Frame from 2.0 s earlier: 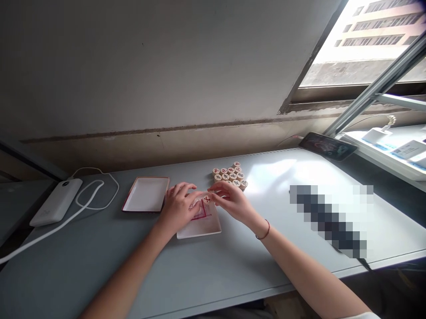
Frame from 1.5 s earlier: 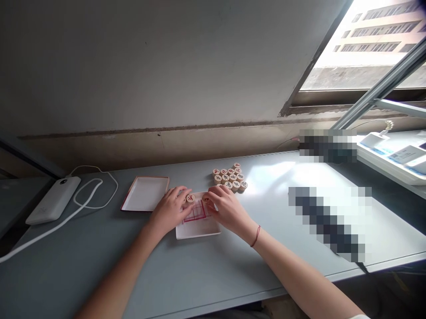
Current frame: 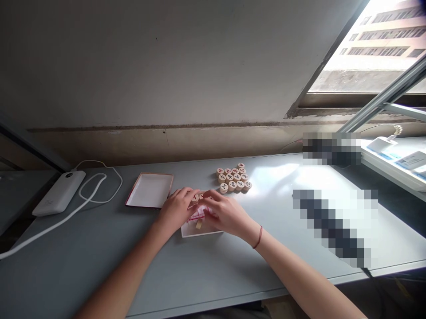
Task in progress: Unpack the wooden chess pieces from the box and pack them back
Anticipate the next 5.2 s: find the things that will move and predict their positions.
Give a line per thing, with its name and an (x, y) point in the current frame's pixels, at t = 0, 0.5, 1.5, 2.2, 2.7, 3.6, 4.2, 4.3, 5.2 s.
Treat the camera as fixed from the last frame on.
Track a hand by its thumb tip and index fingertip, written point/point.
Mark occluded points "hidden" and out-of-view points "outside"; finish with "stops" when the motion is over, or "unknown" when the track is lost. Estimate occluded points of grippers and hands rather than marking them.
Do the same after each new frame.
round wooden chess piece, red character: (241, 166) (241, 166) (241, 166) (241, 166) (240, 164) (220, 189) (218, 195) (211, 197) (208, 189)
left hand: (196, 203)/(201, 193) (194, 202)/(200, 193) (189, 201)/(198, 194) (191, 200)/(197, 193) (188, 200)/(196, 192) (216, 194)/(219, 185) (206, 197)/(206, 196) (198, 195)/(199, 192) (180, 199)/(184, 186)
right hand: (206, 211)/(198, 207) (196, 226)/(186, 227) (209, 194)/(204, 196) (207, 199)/(205, 198) (237, 163)/(238, 160) (218, 186)/(219, 185) (217, 199)/(213, 197) (216, 202)/(212, 202) (217, 171)/(217, 166)

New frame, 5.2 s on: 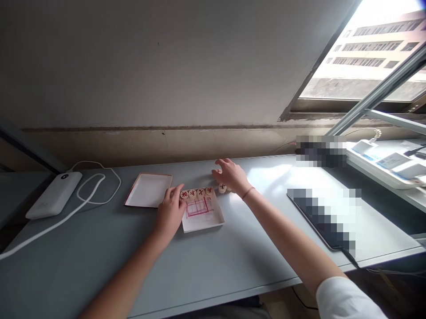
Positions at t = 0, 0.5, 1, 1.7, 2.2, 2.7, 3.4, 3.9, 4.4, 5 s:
round wooden chess piece, red character: (218, 170) (209, 173) (196, 193) (198, 200) (189, 203) stops
round wooden chess piece, red character: (226, 172) (226, 172) (226, 172) (226, 172) (226, 172) (225, 169) (205, 187) (208, 192) (199, 201) (196, 200)
left hand: (179, 200)/(184, 186) (183, 199)/(183, 187) (192, 208)/(194, 189) (186, 207)/(187, 205) (177, 207)/(189, 192) (178, 205)/(190, 194) (194, 204)/(195, 191) (197, 205)/(198, 204) (191, 206)/(195, 192) (190, 205)/(194, 192)
right hand: (215, 172)/(215, 167) (205, 176)/(204, 173) (195, 197)/(196, 194) (198, 205)/(191, 201) (194, 208)/(189, 203) (220, 171)/(218, 169) (202, 189)/(202, 185) (205, 192)/(206, 190) (200, 205)/(197, 204) (203, 197)/(202, 195)

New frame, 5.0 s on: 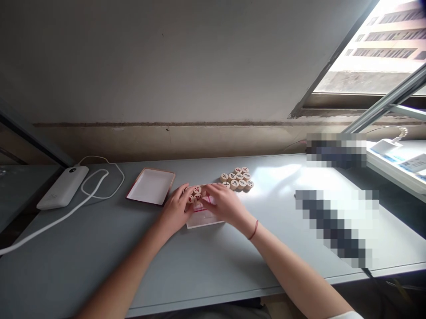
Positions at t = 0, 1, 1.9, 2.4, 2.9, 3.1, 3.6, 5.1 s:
round wooden chess piece, red character: (237, 170) (229, 169) (221, 188) (209, 196) stops
round wooden chess piece, red character: (245, 170) (245, 170) (245, 170) (245, 170) (245, 170) (244, 169) (243, 161) (217, 196)
left hand: (192, 202)/(197, 189) (208, 194)/(210, 180) (211, 201)/(212, 195) (206, 203)/(205, 185) (204, 203)/(206, 184) (203, 205)/(206, 185) (206, 198)/(207, 182) (206, 226)/(203, 222)
right hand: (206, 195)/(205, 193) (224, 172)/(222, 164) (219, 187)/(217, 188) (210, 202)/(204, 195) (213, 196)/(212, 192) (238, 169)/(239, 165) (240, 164)/(241, 165) (220, 203)/(217, 203)

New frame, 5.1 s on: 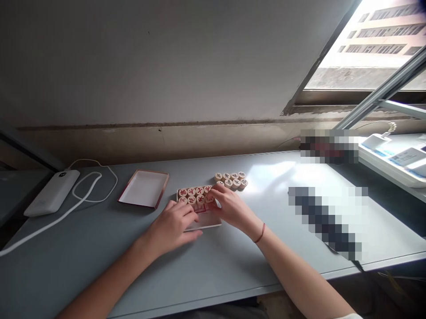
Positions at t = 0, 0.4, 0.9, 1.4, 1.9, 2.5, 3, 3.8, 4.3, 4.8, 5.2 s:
round wooden chess piece, black character: (218, 176) (217, 174) (201, 185) (202, 193) (188, 211) (185, 209) (184, 209) (184, 210) (185, 211) hidden hidden
round wooden chess piece, black character: (226, 175) (226, 175) (226, 175) (226, 175) (226, 175) (226, 175) (226, 173) (205, 192) (206, 200) (193, 209) (194, 209)
left hand: (198, 227)/(195, 224) (200, 225)/(198, 227) (194, 210)/(195, 192) (190, 215)/(194, 213) (180, 208)/(182, 213) (178, 203)/(181, 206) (182, 204)/(184, 209) (187, 208)/(191, 203) (190, 210)/(190, 210) (185, 209)/(189, 211) (185, 210)/(189, 213)
right hand: (213, 203)/(210, 204) (216, 175)/(215, 172) (200, 187)/(199, 182) (199, 197)/(198, 191) (191, 213)/(190, 214) (195, 207)/(193, 204) (225, 178)/(225, 178) (202, 195)/(201, 191) (208, 208)/(198, 201) (199, 211)/(195, 213) (200, 212)/(197, 211)

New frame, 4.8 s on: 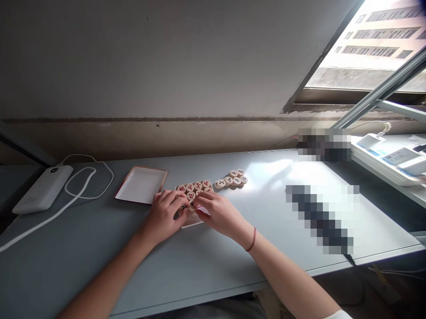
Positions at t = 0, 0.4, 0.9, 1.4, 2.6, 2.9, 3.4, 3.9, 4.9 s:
round wooden chess piece, black character: (234, 173) (234, 173) (234, 173) (233, 170) (206, 193) (221, 182) (205, 200) (204, 201) hidden
left hand: (184, 206)/(188, 208) (184, 208)/(188, 210) (186, 207)/(189, 209) (189, 207)/(191, 205) (203, 203)/(208, 190) (196, 203)/(199, 204) (195, 206)/(196, 207) (196, 210)/(198, 212) (206, 217)/(208, 210)
right hand: (199, 209)/(194, 210) (200, 210)/(196, 209) (200, 209)/(198, 208) (232, 171)/(229, 169) (204, 197)/(202, 197) (219, 183)/(217, 181) (206, 205)/(203, 204) (206, 206)/(206, 207) (239, 171)/(236, 173)

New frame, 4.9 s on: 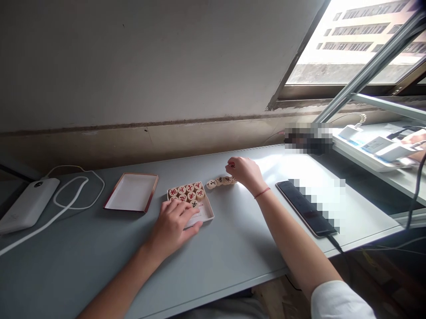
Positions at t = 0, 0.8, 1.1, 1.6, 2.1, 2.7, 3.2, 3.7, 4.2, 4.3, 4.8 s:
round wooden chess piece, black character: (232, 166) (210, 188) (211, 189) (206, 196) (205, 197) (202, 201) (202, 199) (202, 199) hidden hidden hidden
round wooden chess piece, black character: (212, 183) hidden hidden hidden hidden hidden (212, 185) (202, 188) (194, 196) (199, 195) (193, 203)
left hand: (198, 220)/(199, 212) (195, 207)/(199, 203) (202, 207)/(204, 210) (198, 207)/(202, 206) (199, 205)/(201, 207) (194, 209)/(194, 207) (181, 221)/(181, 226) (179, 215)/(182, 205) (175, 218)/(179, 213) (174, 219)/(178, 215) (180, 218)/(177, 216)
right hand: (229, 170)/(226, 173) (205, 189)/(206, 189) (209, 189)/(208, 189) (205, 200)/(203, 196) (204, 199)/(204, 197) (205, 208)/(205, 207) (208, 193)/(204, 186) (198, 192)/(197, 187) (190, 203)/(190, 198) (195, 199)/(194, 195) (190, 209)/(190, 205)

